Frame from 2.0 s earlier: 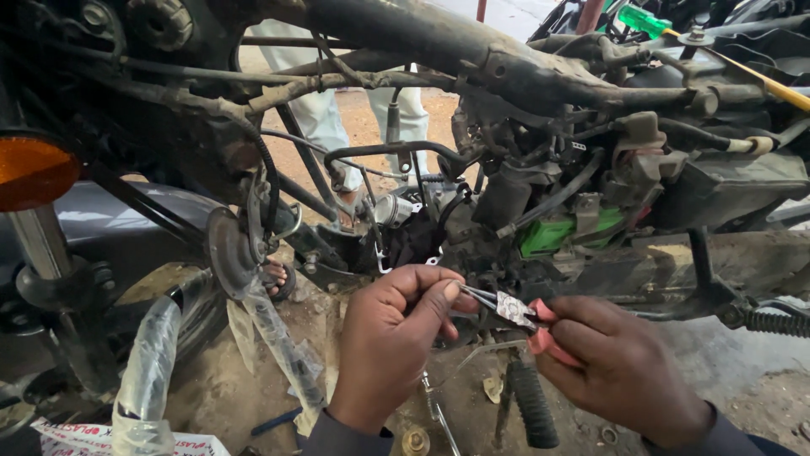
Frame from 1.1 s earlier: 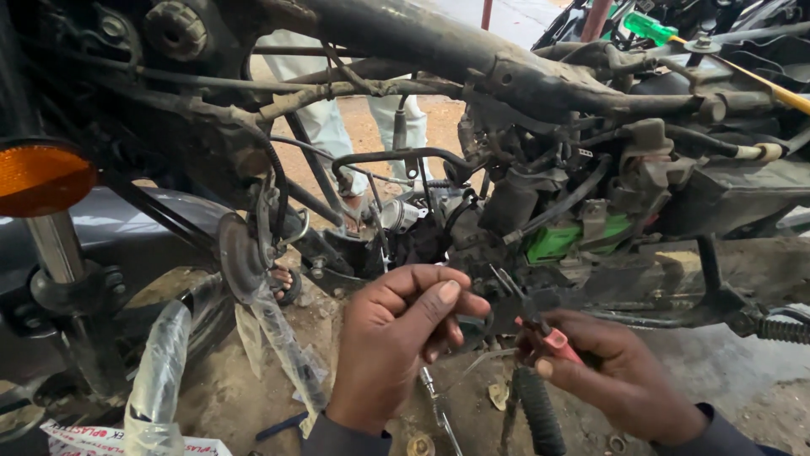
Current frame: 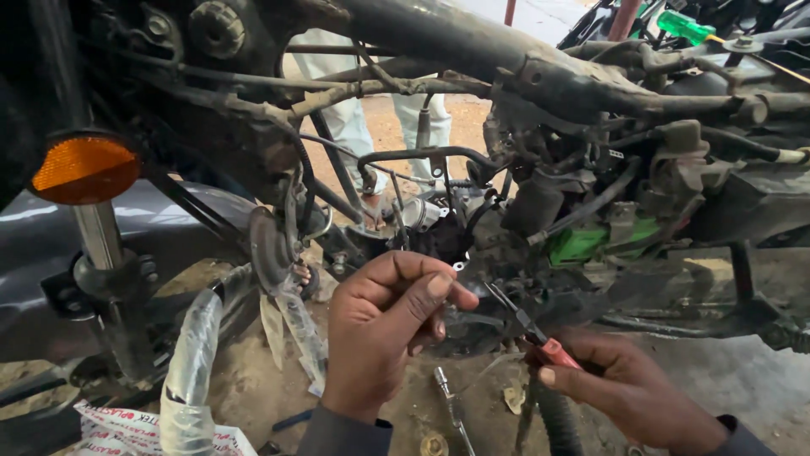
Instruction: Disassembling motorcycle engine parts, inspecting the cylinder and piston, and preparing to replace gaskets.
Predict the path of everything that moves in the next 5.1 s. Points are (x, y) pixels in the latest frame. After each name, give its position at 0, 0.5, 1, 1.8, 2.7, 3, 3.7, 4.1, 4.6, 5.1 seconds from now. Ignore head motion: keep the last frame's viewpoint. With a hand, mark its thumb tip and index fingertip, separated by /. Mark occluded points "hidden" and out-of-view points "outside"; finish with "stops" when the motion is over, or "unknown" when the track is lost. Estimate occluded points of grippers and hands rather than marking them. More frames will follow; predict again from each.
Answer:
red-handled needle-nose pliers: (542, 342) (532, 346) (509, 339) (457, 273) (458, 262) (451, 262) (453, 262) (449, 260) (458, 263) (458, 268)
left hand: (437, 276)/(446, 276) (378, 219)/(379, 227) (430, 204)/(406, 217) (432, 203)/(423, 212) (419, 203)/(417, 222) (415, 202)/(412, 222) (415, 205)/(411, 223) (416, 203)/(411, 223) (430, 256)/(439, 270) (468, 294)/(468, 303)
right hand: (549, 375)/(539, 367) (537, 371)/(531, 376) (523, 338)/(510, 364) (473, 306)/(463, 295) (458, 280)/(462, 273) (449, 280)/(456, 273) (447, 278)/(456, 275) (447, 263)/(453, 271) (458, 262)/(460, 283) (464, 279)/(470, 281)

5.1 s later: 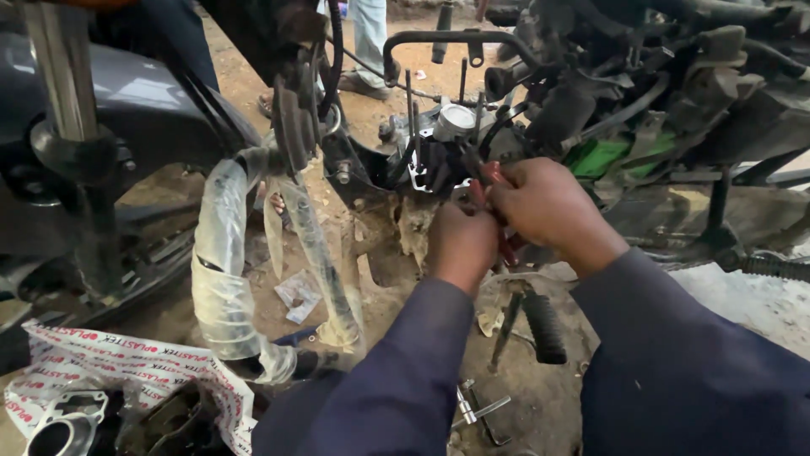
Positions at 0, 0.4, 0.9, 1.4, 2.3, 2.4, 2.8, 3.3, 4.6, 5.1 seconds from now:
left hand: (492, 207)/(488, 219) (481, 193)/(479, 206) (485, 212)/(489, 217) (482, 209)/(484, 213) (465, 200)/(463, 204) (460, 195)/(457, 214) (453, 198)/(452, 211) (466, 197)/(465, 212) (456, 182)/(452, 211) (471, 181)/(466, 210)
right hand: (491, 190)/(493, 196) (492, 188)/(494, 178) (497, 187)/(498, 176) (495, 194)/(491, 177) (491, 198)/(492, 185) (488, 197)/(491, 184) (490, 196)/(494, 182) (491, 198)/(486, 183) (495, 209)/(487, 196) (484, 206)/(471, 194)

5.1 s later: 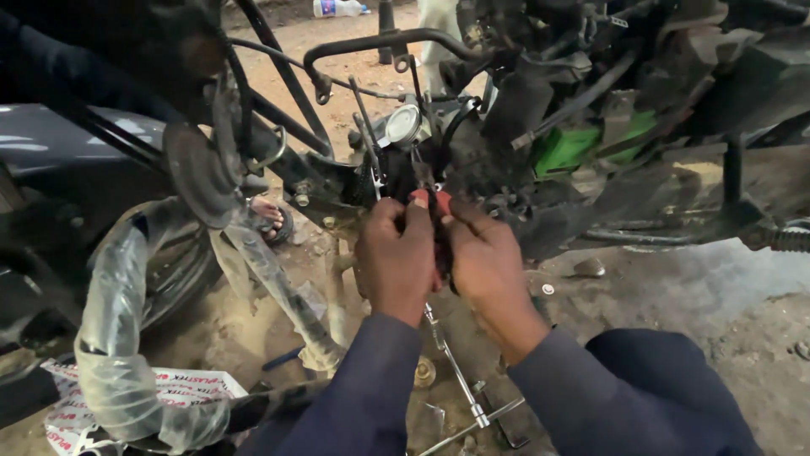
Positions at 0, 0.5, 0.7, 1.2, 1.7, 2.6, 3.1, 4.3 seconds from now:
red-handled needle-nose pliers: (429, 194) (431, 191) (433, 190) (431, 191) (427, 191) (429, 191) (446, 207) (423, 212)
left hand: (422, 196)/(423, 229) (421, 192)/(419, 225) (421, 188)/(420, 222) (419, 188)/(422, 222) (411, 192)/(426, 211) (417, 194)/(433, 230) (428, 214)/(435, 217) (418, 189)/(437, 234)
right hand: (447, 219)/(435, 205) (449, 218)/(435, 204) (450, 217)/(434, 201) (449, 214)/(432, 208) (441, 209)/(426, 210) (441, 211)/(426, 223) (464, 226)/(452, 217) (428, 305)/(432, 244)

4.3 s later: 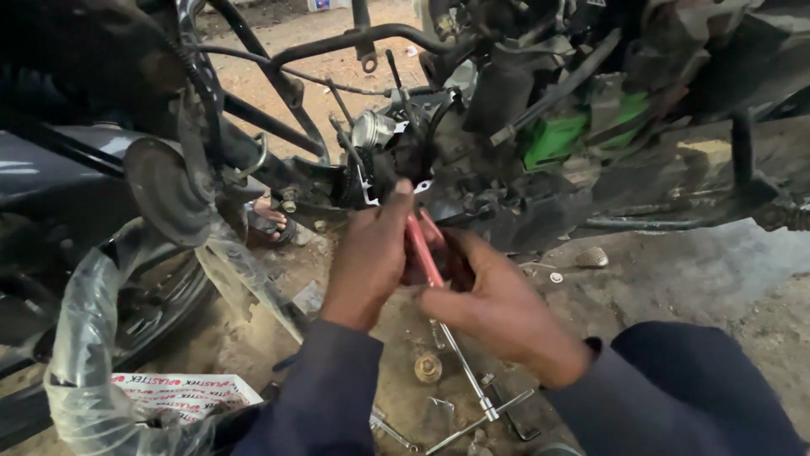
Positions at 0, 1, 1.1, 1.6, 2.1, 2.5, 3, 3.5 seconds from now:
red-handled needle-nose pliers: (413, 209) (409, 201) (407, 201) (400, 200) (396, 198) stops
left hand: (405, 186)/(428, 231) (398, 195)/(413, 222) (395, 193)/(413, 220) (386, 193)/(402, 221) (380, 192)/(401, 216) (378, 196)/(400, 221) stops
right hand: (420, 305)/(426, 241) (403, 267)/(415, 231) (398, 266)/(413, 229) (385, 263)/(408, 236) (405, 231)/(395, 233) (425, 226)/(414, 207) (416, 220)/(416, 208) (417, 227)/(415, 210)

